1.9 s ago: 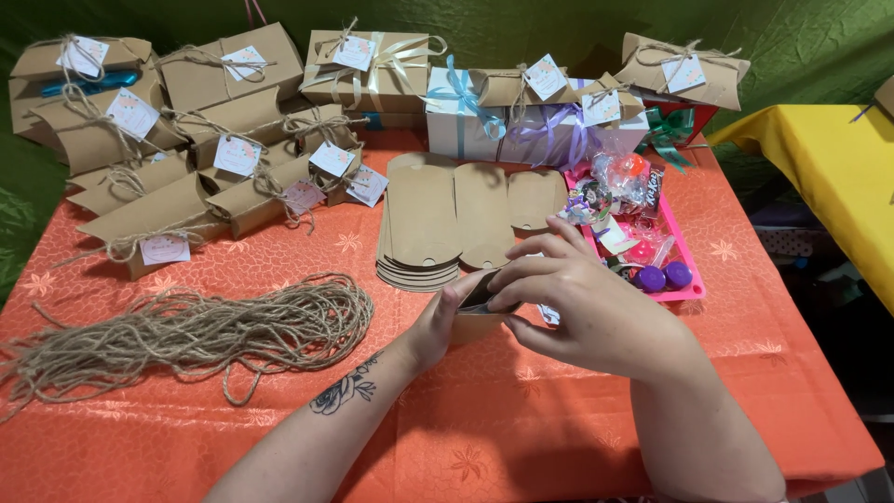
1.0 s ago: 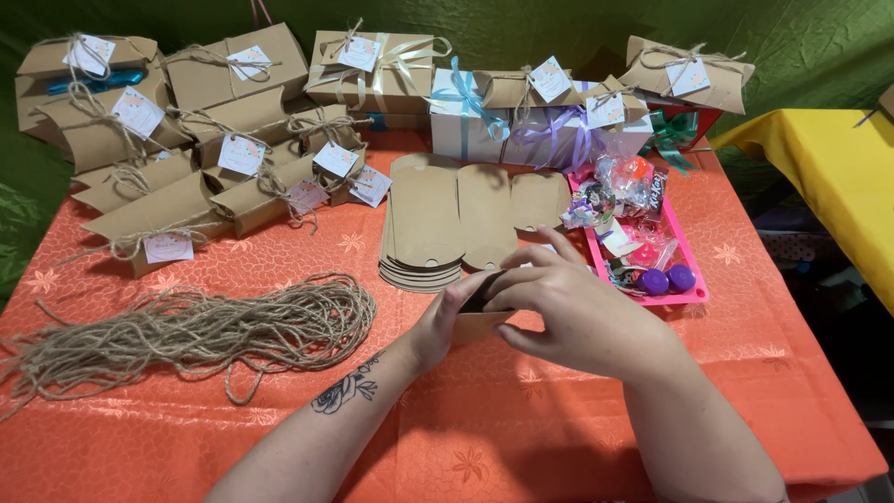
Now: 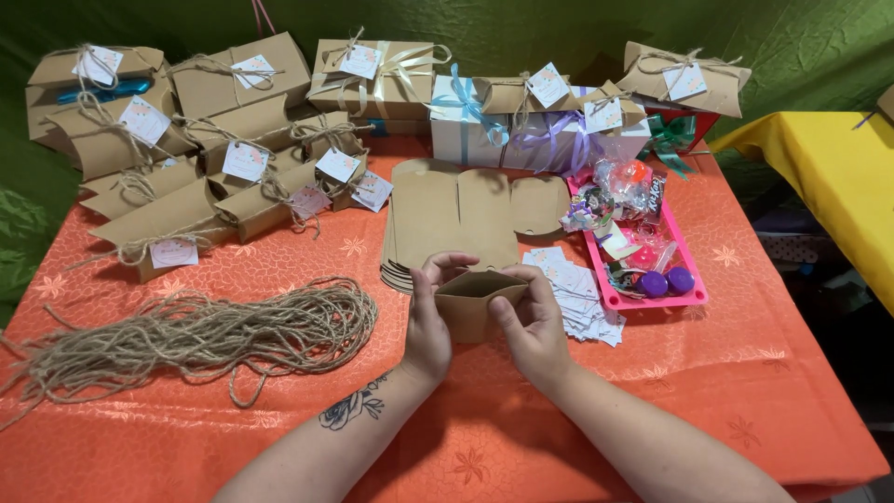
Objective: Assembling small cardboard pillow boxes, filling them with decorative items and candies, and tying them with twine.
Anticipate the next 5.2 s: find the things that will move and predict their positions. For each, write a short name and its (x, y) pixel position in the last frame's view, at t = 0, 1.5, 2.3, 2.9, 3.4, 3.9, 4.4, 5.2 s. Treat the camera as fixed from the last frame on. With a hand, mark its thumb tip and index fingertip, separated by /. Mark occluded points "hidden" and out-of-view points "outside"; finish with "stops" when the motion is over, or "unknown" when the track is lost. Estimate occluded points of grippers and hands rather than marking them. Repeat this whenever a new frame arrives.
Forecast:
kraft cardboard pillow box: (479, 305) (486, 300) (487, 314) (493, 308) (485, 312) (479, 277) (508, 268) (505, 245)
left hand: (409, 272)/(472, 265) (465, 283)/(457, 253) (483, 293)/(481, 296) (478, 288)/(463, 273) (470, 275)/(468, 253) (430, 244)/(445, 240) (439, 245)/(456, 231) (444, 253)/(440, 249)
right hand: (496, 299)/(497, 277) (523, 279)/(501, 262) (513, 286)/(509, 259) (512, 286)/(518, 278) (502, 290)/(512, 267) (541, 243)/(538, 230) (560, 228)/(545, 217) (574, 228)/(563, 216)

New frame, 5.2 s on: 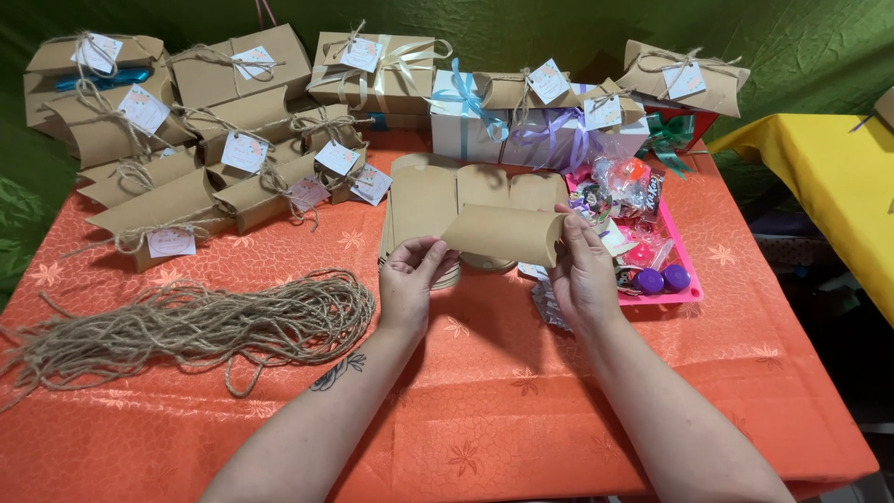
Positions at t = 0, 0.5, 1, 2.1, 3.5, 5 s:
kraft cardboard pillow box: (504, 235) (478, 300) (460, 327) (451, 333) stops
single strand of jute twine: hidden hidden hidden hidden (287, 253) (509, 192)
left hand: (443, 245)/(439, 241) (422, 248)/(421, 223) (331, 352)/(310, 352) (266, 306)/(267, 289) (279, 326)/(293, 305) (427, 237)/(442, 245)
right hand: (572, 222)/(562, 209) (523, 256)/(509, 249) (501, 287)/(493, 277) (341, 348)/(333, 315) (320, 249)/(315, 251) (671, 125)/(657, 138)

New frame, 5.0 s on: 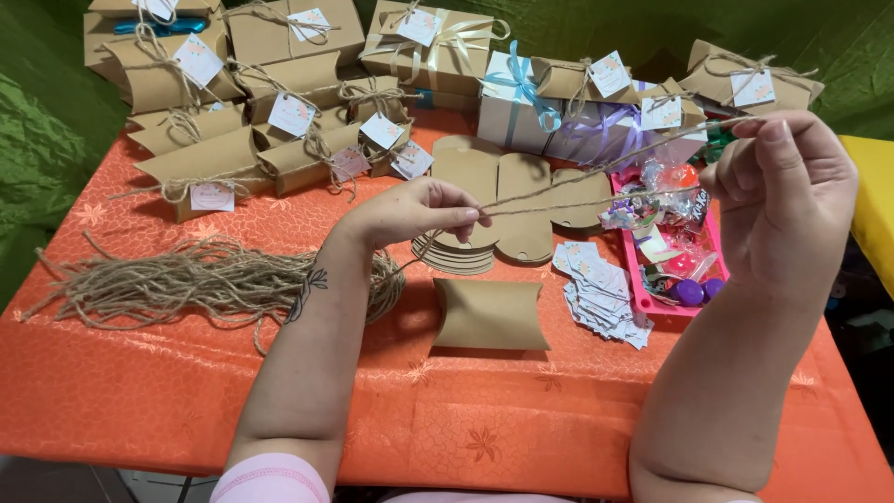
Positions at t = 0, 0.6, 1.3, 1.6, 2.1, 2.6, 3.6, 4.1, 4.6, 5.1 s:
single strand of jute twine: (573, 179) (583, 175) (579, 180) (578, 156) (583, 160) (599, 169) (503, 300) (490, 281) (490, 276) (474, 364)
left hand: (478, 217)/(489, 226) (476, 220)/(484, 232) (470, 220)/(471, 236) (472, 219)/(467, 239) (470, 218)/(469, 238) (462, 226)/(463, 238) (461, 317)/(480, 281) (424, 272)/(435, 264) (425, 277)/(429, 272) (429, 303)/(431, 299)
right hand: (767, 123)/(746, 136) (783, 122)/(768, 141) (767, 130)/(758, 148) (791, 131)/(772, 137) (812, 159)/(799, 161) (823, 160)/(810, 161) (543, 306)/(532, 316) (558, 298)/(550, 291) (556, 281)/(555, 278) (559, 302)/(555, 302)

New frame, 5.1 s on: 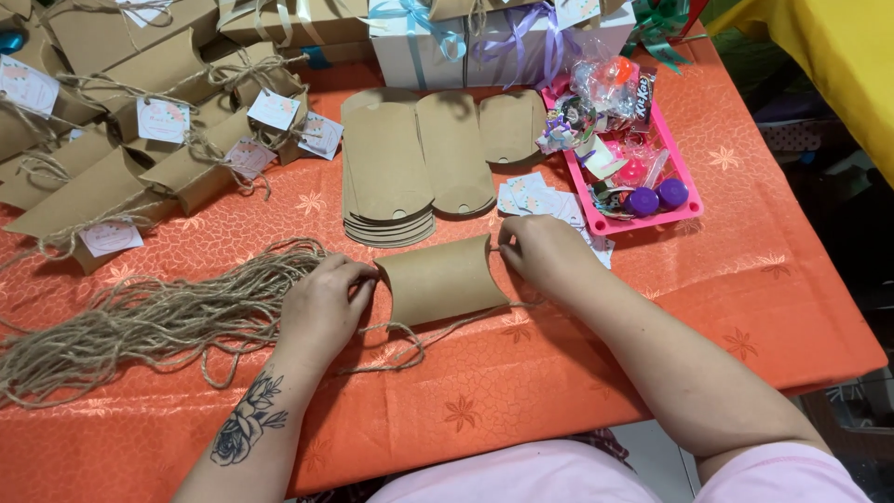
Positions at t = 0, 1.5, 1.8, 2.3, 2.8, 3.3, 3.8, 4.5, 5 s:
single strand of jute twine: (436, 333) (428, 338) (414, 343) (426, 302) (443, 276) (444, 262) (431, 257) (435, 257) (453, 252)
left hand: (373, 284)/(375, 279) (396, 313)/(380, 289) (379, 291)/(373, 259) (388, 287)/(405, 258) (462, 286)/(452, 261) (449, 289)/(437, 239) (395, 270)/(412, 231) (413, 282)/(408, 258) (438, 265)/(439, 253)
right hand: (509, 245)/(505, 246) (495, 280)/(495, 266) (490, 269)/(481, 255) (482, 267)/(446, 252) (455, 296)/(437, 246) (457, 273)/(443, 241) (471, 261)/(457, 238) (472, 247)/(462, 244) (474, 246)/(466, 239)

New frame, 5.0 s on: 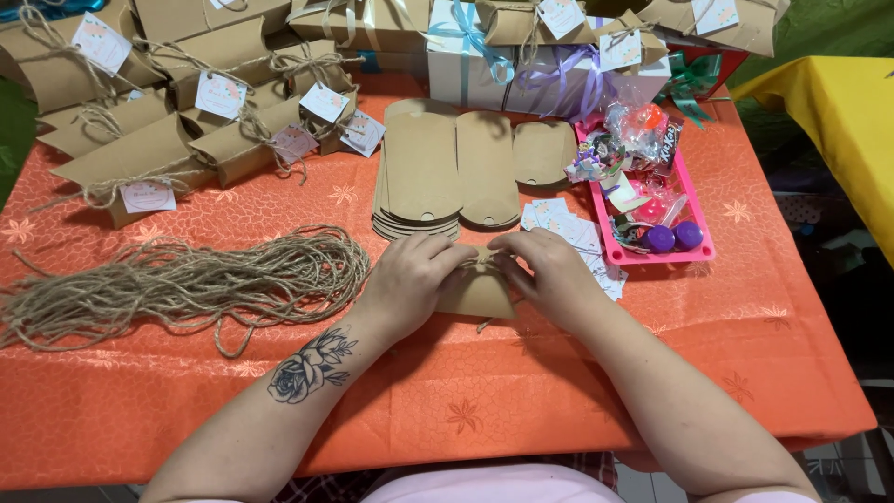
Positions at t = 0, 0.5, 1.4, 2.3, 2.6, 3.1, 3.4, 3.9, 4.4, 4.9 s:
single strand of jute twine: (479, 260) (477, 267) (466, 263) (476, 263) (477, 263) (468, 261) (462, 260) stops
left hand: (463, 270)/(467, 258) (466, 261)/(464, 264) (461, 263)/(457, 260) (461, 268)/(456, 265) (461, 267)/(458, 264) (447, 254)/(446, 244) (424, 247)/(423, 239) (406, 263)/(407, 252) (405, 261)/(400, 262) (413, 273)/(411, 241)
right hand: (500, 257)/(493, 249) (489, 261)/(488, 258) (481, 276)/(476, 260) (502, 272)/(522, 277) (514, 251)/(522, 266) (525, 246)/(524, 253) (528, 254)/(525, 253) (531, 260)/(524, 255) (529, 265)/(518, 257) (540, 244)/(521, 226)

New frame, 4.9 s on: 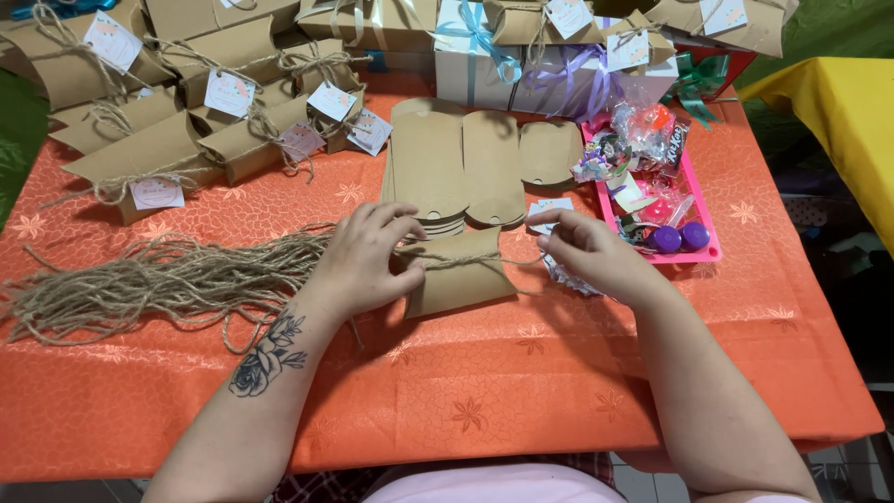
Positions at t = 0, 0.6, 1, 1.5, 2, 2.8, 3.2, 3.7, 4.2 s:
small white gift tag: hidden hidden hidden hidden hidden hidden hidden (566, 218) (498, 266)
left hand: (421, 272)/(418, 240) (509, 310)/(523, 314) (520, 311)/(527, 309) (512, 309)/(514, 306) (476, 272)/(485, 265) (462, 260)/(480, 248) (474, 270)/(482, 254) (473, 269)/(480, 250) (472, 268)/(475, 263)
right hand: (547, 244)/(528, 226) (529, 255)/(517, 228) (527, 256)/(517, 231) (521, 254)/(509, 228) (574, 256)/(569, 232) (590, 213)/(579, 201) (587, 249)/(571, 233) (579, 227)/(562, 198) (518, 259)/(513, 226)

